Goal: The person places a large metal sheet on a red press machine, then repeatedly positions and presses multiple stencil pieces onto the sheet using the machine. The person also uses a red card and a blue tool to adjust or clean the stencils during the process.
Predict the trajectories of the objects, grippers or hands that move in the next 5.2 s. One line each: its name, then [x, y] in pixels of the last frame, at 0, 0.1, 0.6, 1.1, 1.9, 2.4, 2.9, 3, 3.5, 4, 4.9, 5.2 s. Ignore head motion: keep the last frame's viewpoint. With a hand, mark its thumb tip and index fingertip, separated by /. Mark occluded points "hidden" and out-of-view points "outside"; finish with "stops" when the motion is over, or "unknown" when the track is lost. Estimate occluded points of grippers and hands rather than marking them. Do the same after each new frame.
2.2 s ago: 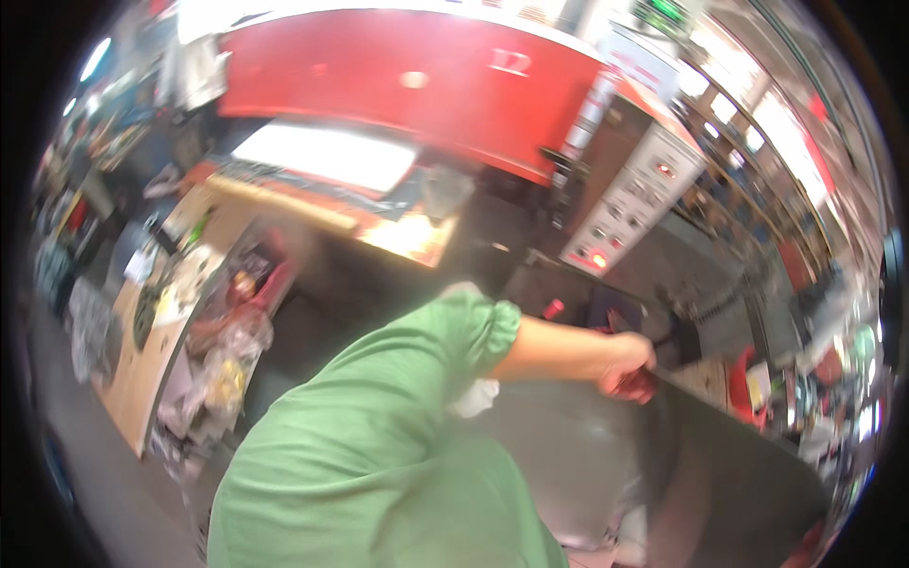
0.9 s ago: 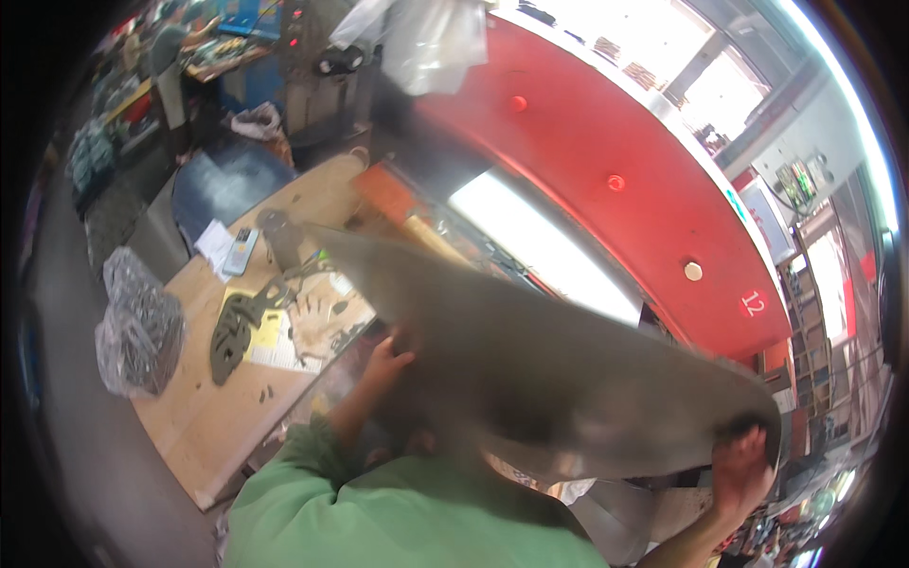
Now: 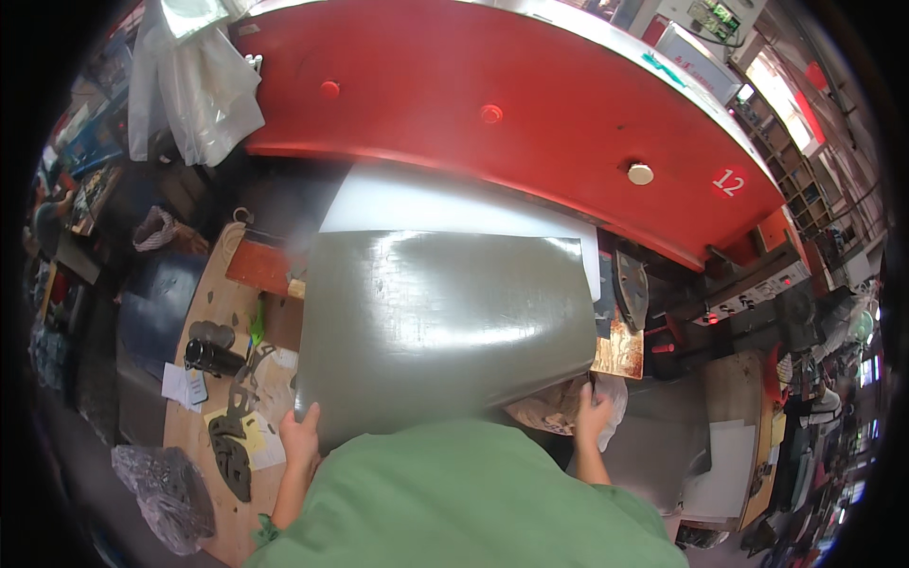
large glossy olive-green sheet: [447, 324] [448, 323] [447, 291] [448, 276] [450, 242] [454, 231] [456, 230] [454, 232] [454, 237] [460, 264] stops
metal cutting die: [631, 290] [631, 290] [631, 290] [631, 290] [631, 290] [631, 290] [631, 290] [631, 290] [631, 290] [613, 299] [622, 330] [617, 326]
left hand: [315, 405]/[314, 404] [314, 401]/[311, 401] [326, 214]/[320, 224] [338, 335]/[312, 317] [371, 233]/[361, 205] [387, 246]/[391, 213] [368, 228]/[365, 201] [343, 204]/[326, 183] [333, 224]/[310, 213] [305, 265]/[286, 249] stops
right hand: [583, 390]/[597, 394] [555, 386]/[571, 379] [585, 272]/[611, 281] [560, 377]/[579, 376] [527, 259]/[552, 236] [505, 235]/[530, 220] [551, 249]/[582, 244] [555, 253]/[586, 257] [552, 266]/[579, 276] [592, 322]/[629, 303] [652, 326]/[615, 315] [642, 307]/[607, 313]

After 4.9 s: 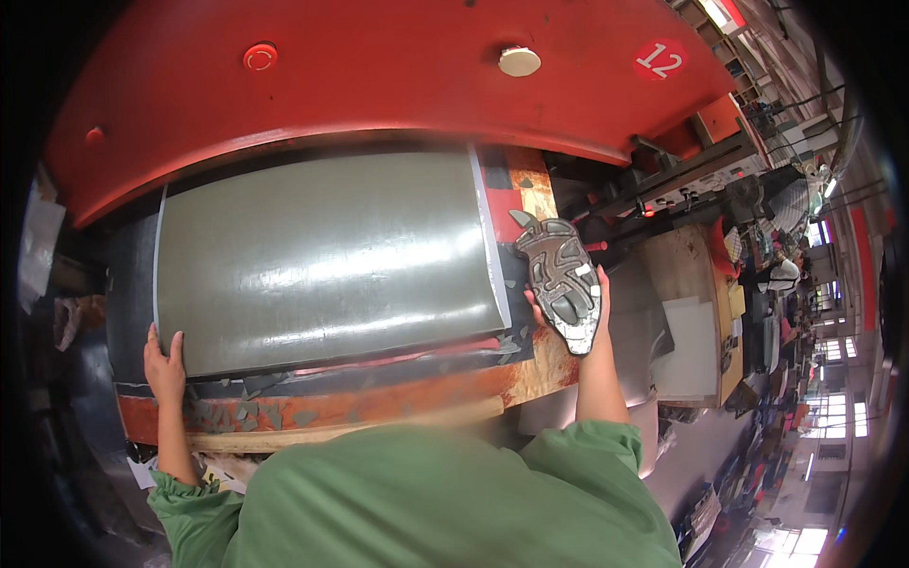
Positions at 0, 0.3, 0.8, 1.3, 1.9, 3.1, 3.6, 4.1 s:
large glossy olive-green sheet: [327, 263] [328, 260] [332, 264] [322, 261] [272, 282] [258, 268] stops
metal cutting die: [564, 281] [555, 279] [514, 292] [514, 287] [538, 272] [188, 267] stops
sliding press tray with wooden handle: [366, 402] [366, 402] [366, 402] [366, 402] [366, 402] [366, 402] [366, 402] [278, 379]
left hand: [175, 335]/[153, 324] [175, 334]/[153, 324] [174, 333]/[152, 322] [177, 329]/[153, 320] [211, 355]/[171, 316] [211, 369]/[188, 347] [210, 369]/[186, 347] [206, 354]/[183, 330]
right hand: [601, 266]/[550, 259] [586, 247]/[539, 258] [534, 309]/[547, 274] [512, 292]/[541, 263] [528, 256]/[546, 226] [176, 290]/[182, 236] [174, 286]/[182, 238] [288, 392]/[291, 378]

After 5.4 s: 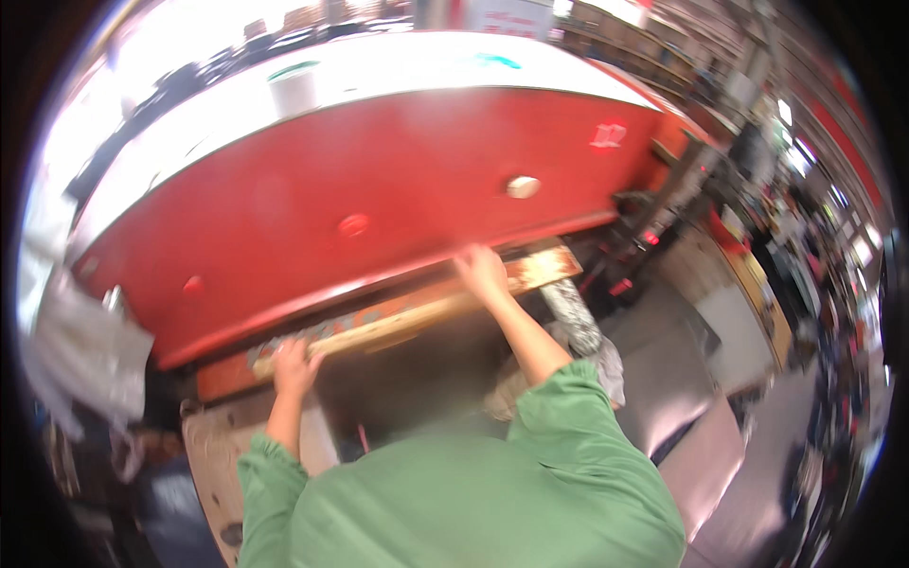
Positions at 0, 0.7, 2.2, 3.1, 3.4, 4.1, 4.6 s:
sliding press tray with wooden handle: [391, 312] [380, 357] [383, 517] [383, 517] [383, 517] [383, 517] [383, 506]
olive perforated cut-out piece: hidden hidden [344, 407] [209, 413] [260, 451] [213, 418] [258, 473]
left hand: [323, 357]/[307, 346] [347, 397]/[329, 382] [346, 479]/[323, 473] [199, 431]/[209, 433] [257, 466]/[256, 467] [225, 452]/[219, 441] [350, 518]/[335, 510]
right hand: [455, 257]/[465, 256] [450, 337]/[461, 332] [370, 360]/[349, 365] [350, 372]/[343, 340] [346, 376]/[346, 340] [353, 401]/[360, 350] [432, 466]/[430, 442]

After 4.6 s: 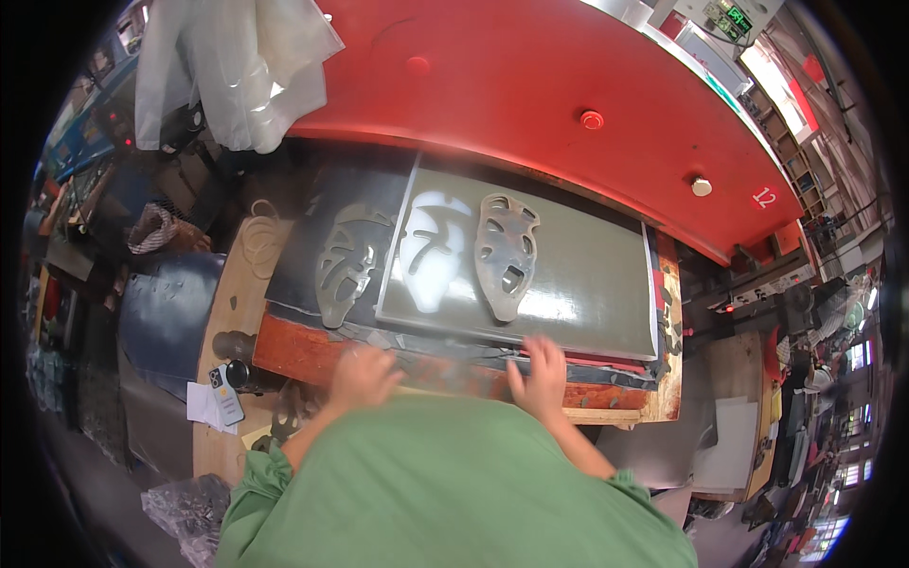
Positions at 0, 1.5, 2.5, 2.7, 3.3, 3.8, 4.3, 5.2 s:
metal cutting die: [506, 256] hidden [508, 244] [506, 262] [564, 275] [553, 269] [555, 267] [579, 272]
sliding press tray with wooden handle: [454, 375] [515, 225] [469, 394] stops
olive perforated cut-out piece: hidden hidden hidden hidden [546, 280] [538, 263] [482, 245] [476, 255]
left hand: [400, 376]/[392, 359] [444, 231]/[431, 206] [465, 299]/[460, 267] [463, 324]/[457, 286] [487, 315]/[477, 287] [533, 260]/[524, 261] [454, 220]/[454, 232] [455, 227]/[453, 233]
right hand: [512, 364]/[527, 340] [573, 243]/[580, 250] [469, 255]/[509, 226] [467, 280]/[503, 244] [582, 263]/[562, 256] [558, 256]/[550, 235] [560, 253]/[549, 235] [554, 272]/[581, 248]

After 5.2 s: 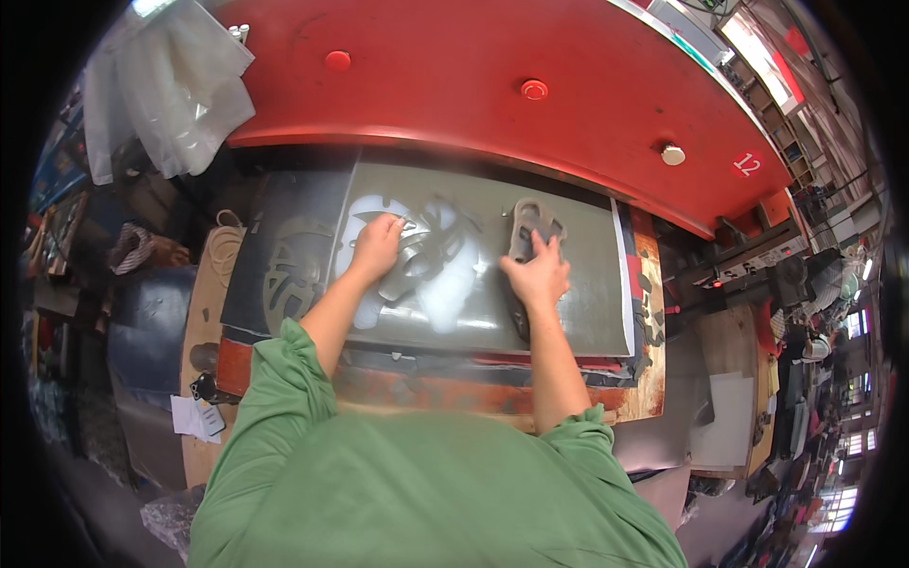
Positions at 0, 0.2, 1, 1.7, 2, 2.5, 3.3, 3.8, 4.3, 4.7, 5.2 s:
olive perforated cut-out piece: [426, 248] [419, 251] [420, 241] [423, 245] [430, 232] [429, 224] [432, 225] [375, 189] [419, 215] [409, 207] [411, 207]
left hand: [400, 222]/[400, 228] [394, 217]/[392, 225] [401, 222]/[405, 222] [435, 233]/[420, 227] [428, 223]/[415, 221] [417, 220]/[410, 222] [420, 202]/[395, 197] [379, 162]/[382, 171] [411, 236]/[410, 226] [415, 227]/[410, 231] [426, 225]/[412, 240]
right hand: [510, 260]/[540, 231] [499, 266]/[531, 236] [443, 243]/[459, 210] [420, 243]/[439, 210] [421, 248]/[444, 241] [428, 241]/[444, 239] [444, 233]/[453, 236] [451, 237]/[455, 243] [442, 225]/[456, 220] [414, 200]/[425, 214] [427, 180]/[430, 196]

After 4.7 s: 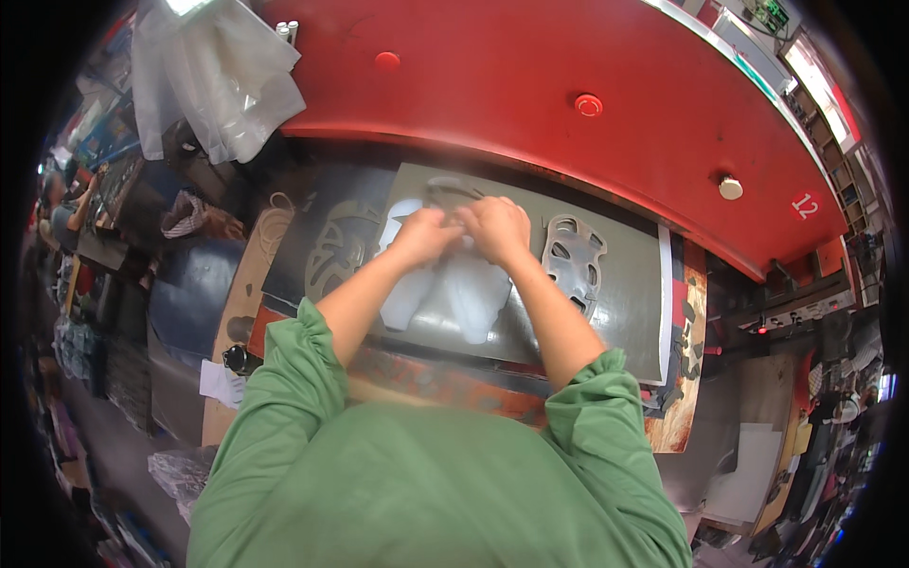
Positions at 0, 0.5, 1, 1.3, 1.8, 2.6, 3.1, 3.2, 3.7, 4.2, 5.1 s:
metal cutting die: [574, 266] [574, 266] [574, 266] [574, 266] [574, 266] [574, 266] [569, 274] [570, 271] [601, 276] [607, 287] [565, 265]
olive perforated cut-out piece: [454, 213] [456, 212] [493, 272] [393, 235] [342, 250] stops
left hand: [459, 233]/[455, 236] [468, 233]/[453, 246] [476, 288]/[461, 296] [367, 225]/[375, 231] [325, 229]/[327, 228] [394, 333]/[366, 280] [402, 337]/[371, 282] [402, 332]/[372, 278] [409, 327]/[387, 281] [549, 237]/[551, 229] [474, 346]/[482, 301]
right hand: [459, 207]/[470, 221] [476, 186]/[479, 203] [529, 156]/[523, 175] [485, 161]/[492, 173] [510, 306]/[516, 302] [553, 368]/[568, 364] [532, 283]/[577, 248] [534, 282]/[577, 247] [573, 277]/[619, 247] [580, 289]/[622, 260] [530, 279]/[569, 247]

